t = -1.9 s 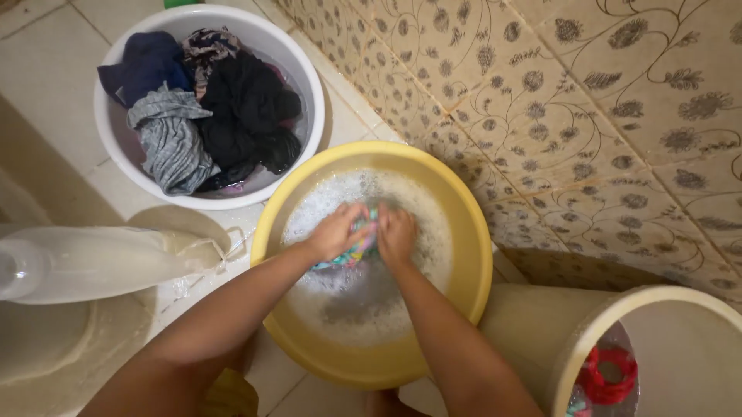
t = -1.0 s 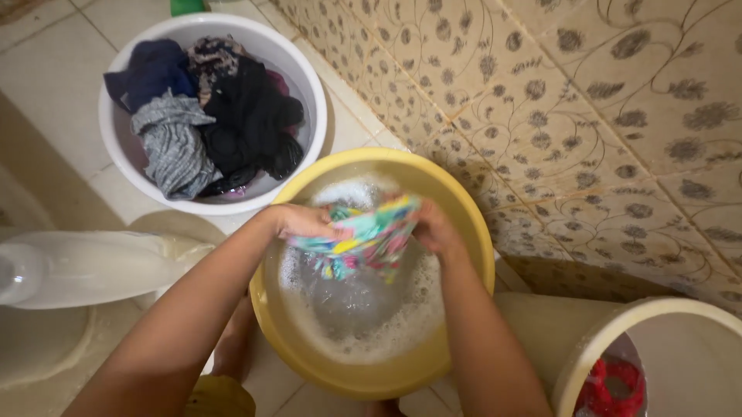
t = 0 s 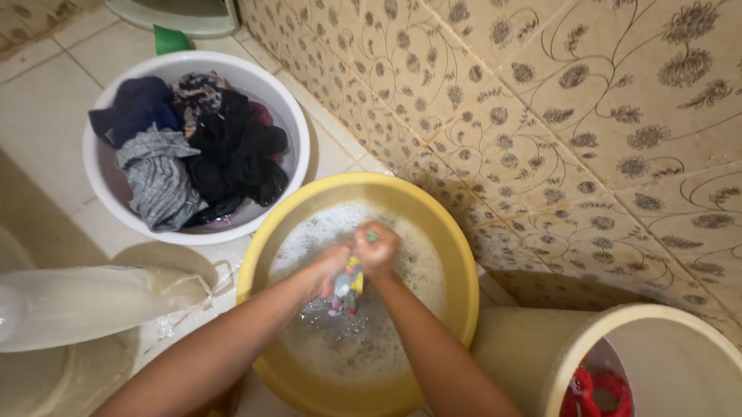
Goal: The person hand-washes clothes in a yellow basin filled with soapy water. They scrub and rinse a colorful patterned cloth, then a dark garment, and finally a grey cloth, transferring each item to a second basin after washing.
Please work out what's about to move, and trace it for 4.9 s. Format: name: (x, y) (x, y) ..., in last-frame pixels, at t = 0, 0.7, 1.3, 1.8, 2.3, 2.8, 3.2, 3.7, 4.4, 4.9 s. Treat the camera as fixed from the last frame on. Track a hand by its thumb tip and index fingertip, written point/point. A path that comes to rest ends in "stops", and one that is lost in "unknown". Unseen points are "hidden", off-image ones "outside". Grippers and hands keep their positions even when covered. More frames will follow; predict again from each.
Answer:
colorful patterned cloth: (350, 281) (337, 281) (329, 284) (323, 277) (326, 272) (347, 260) (352, 284) (350, 256) (347, 269) (344, 249)
left hand: (355, 244)/(364, 257) (345, 231)/(351, 244) (346, 234)/(356, 248) (341, 230)/(348, 247) (336, 230)/(343, 245) (352, 221)/(371, 233) (364, 248)/(372, 266) (339, 224)/(357, 246) (357, 251)/(363, 265) (343, 260)/(340, 255)
right hand: (358, 229)/(359, 230) (365, 244)/(358, 241) (350, 263)/(344, 235) (340, 275)/(336, 249) (340, 279)/(337, 260) (349, 237)/(349, 228) (362, 218)/(366, 221) (374, 243)/(363, 243) (347, 228)/(348, 233) (359, 252)/(373, 228)

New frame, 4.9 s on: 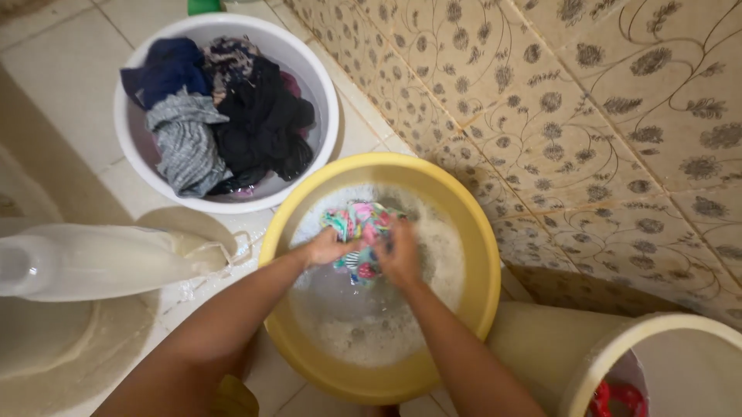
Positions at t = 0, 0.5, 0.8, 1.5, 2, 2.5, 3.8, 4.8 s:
colorful patterned cloth: (362, 235) (357, 246) (370, 262) (371, 266) (359, 260) (367, 251) (376, 235) (351, 248)
left hand: (360, 246)/(356, 240) (347, 206)/(354, 223) (381, 227)/(390, 241) (386, 239)/(390, 245) (380, 250)/(377, 255) (373, 214)/(381, 231) (378, 193)/(395, 208) (347, 243)/(343, 235)
right hand: (377, 239)/(393, 216) (397, 230)/(383, 230) (374, 224)/(375, 219) (394, 213)/(393, 230) (379, 227)/(375, 234) (370, 206)/(369, 208) (361, 218)/(369, 224) (364, 247)/(368, 233)

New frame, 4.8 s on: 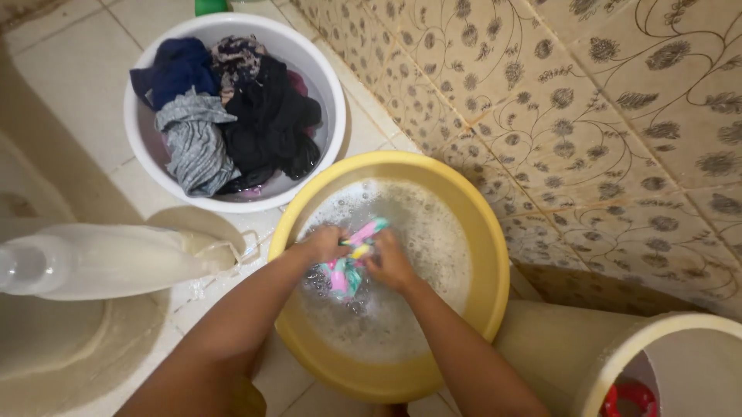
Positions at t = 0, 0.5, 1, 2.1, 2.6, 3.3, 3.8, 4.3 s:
colorful patterned cloth: (352, 257) (350, 244) (377, 230) (397, 251) (406, 218) (391, 269) (374, 262) (372, 270)
left hand: (349, 252)/(346, 243) (349, 199)/(361, 206) (359, 206)/(373, 214) (404, 219)/(414, 230) (387, 187)/(414, 211) (422, 244)/(404, 261) (364, 264)/(363, 258) (359, 269)/(341, 272)
right hand: (366, 257)/(370, 242) (372, 238)/(367, 236) (422, 192)/(411, 194) (412, 201)/(406, 205) (457, 172)/(440, 183) (423, 201)/(421, 193) (379, 291)/(377, 276) (402, 247)/(392, 244)

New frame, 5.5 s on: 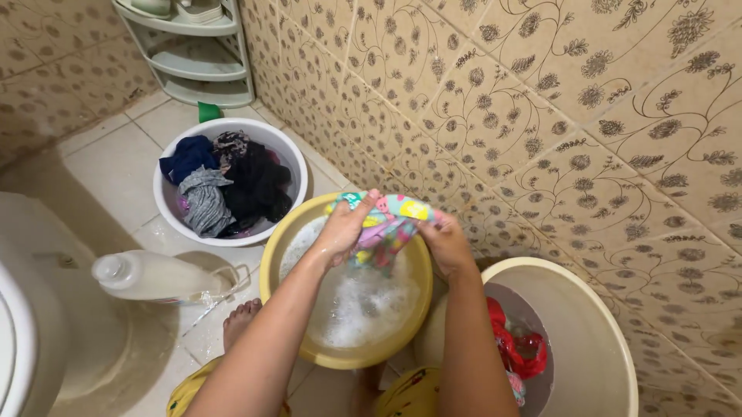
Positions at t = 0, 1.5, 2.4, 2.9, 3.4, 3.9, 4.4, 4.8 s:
colorful patterned cloth: (385, 227) (373, 255) (366, 271) (373, 270) (401, 235) (376, 234) (359, 243) (360, 242)
left hand: (374, 192)/(382, 207) (366, 210)/(386, 219) (398, 249)/(385, 260) (375, 213)/(387, 225) (388, 266)/(373, 259) (362, 202)/(375, 207) (357, 212)/(375, 218) (362, 213)/(377, 219)
right hand: (413, 221)/(405, 215) (367, 224)/(369, 233) (411, 230)/(402, 238) (381, 200)/(378, 205) (439, 182)/(439, 182) (400, 204)/(396, 202) (357, 208)/(359, 220) (360, 207)/(364, 222)

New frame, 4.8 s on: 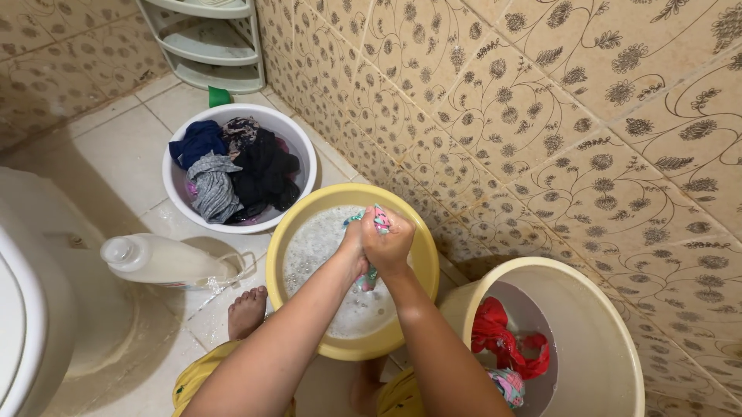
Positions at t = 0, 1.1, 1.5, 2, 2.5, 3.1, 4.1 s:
colorful patterned cloth: (369, 243) (371, 244) (414, 214) (366, 230) (343, 264) (386, 243) (382, 252)
left hand: (371, 213)/(386, 220) (378, 207)/(391, 216) (395, 191)/(408, 203) (363, 198)/(369, 211) (369, 245)/(365, 251) (383, 220)/(396, 225) (387, 198)/(397, 222)
right hand: (370, 208)/(373, 223) (381, 207)/(382, 214) (393, 196)/(393, 211) (371, 190)/(364, 213) (388, 233)/(376, 228) (345, 229)/(348, 241) (417, 210)/(401, 231)

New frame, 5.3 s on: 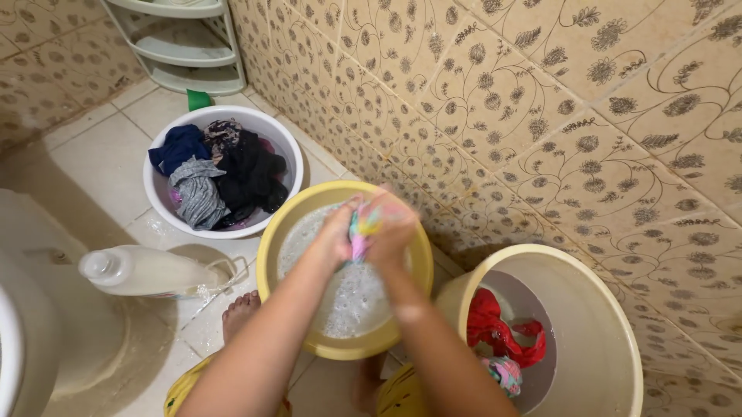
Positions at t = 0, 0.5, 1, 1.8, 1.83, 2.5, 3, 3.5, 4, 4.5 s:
colorful patterned cloth: (364, 228) (347, 243) (387, 235) (394, 225) (396, 226) (395, 236) (367, 258) (384, 252) (367, 275) (402, 237)
left hand: (362, 204)/(366, 198) (370, 220)/(378, 227) (324, 289)/(322, 285) (435, 204)/(417, 217) (433, 205)/(418, 218) (403, 203)/(410, 211) (394, 234)/(396, 244) (388, 203)/(403, 220) (382, 234)/(393, 251) (380, 209)/(393, 236)
right hand: (386, 202)/(372, 207) (369, 197)/(368, 216) (401, 208)/(398, 219) (428, 191)/(423, 199) (432, 190)/(427, 198) (424, 212)/(418, 216) (390, 202)/(388, 207) (437, 200)/(420, 211) (394, 197)/(396, 217) (456, 189)/(438, 190)

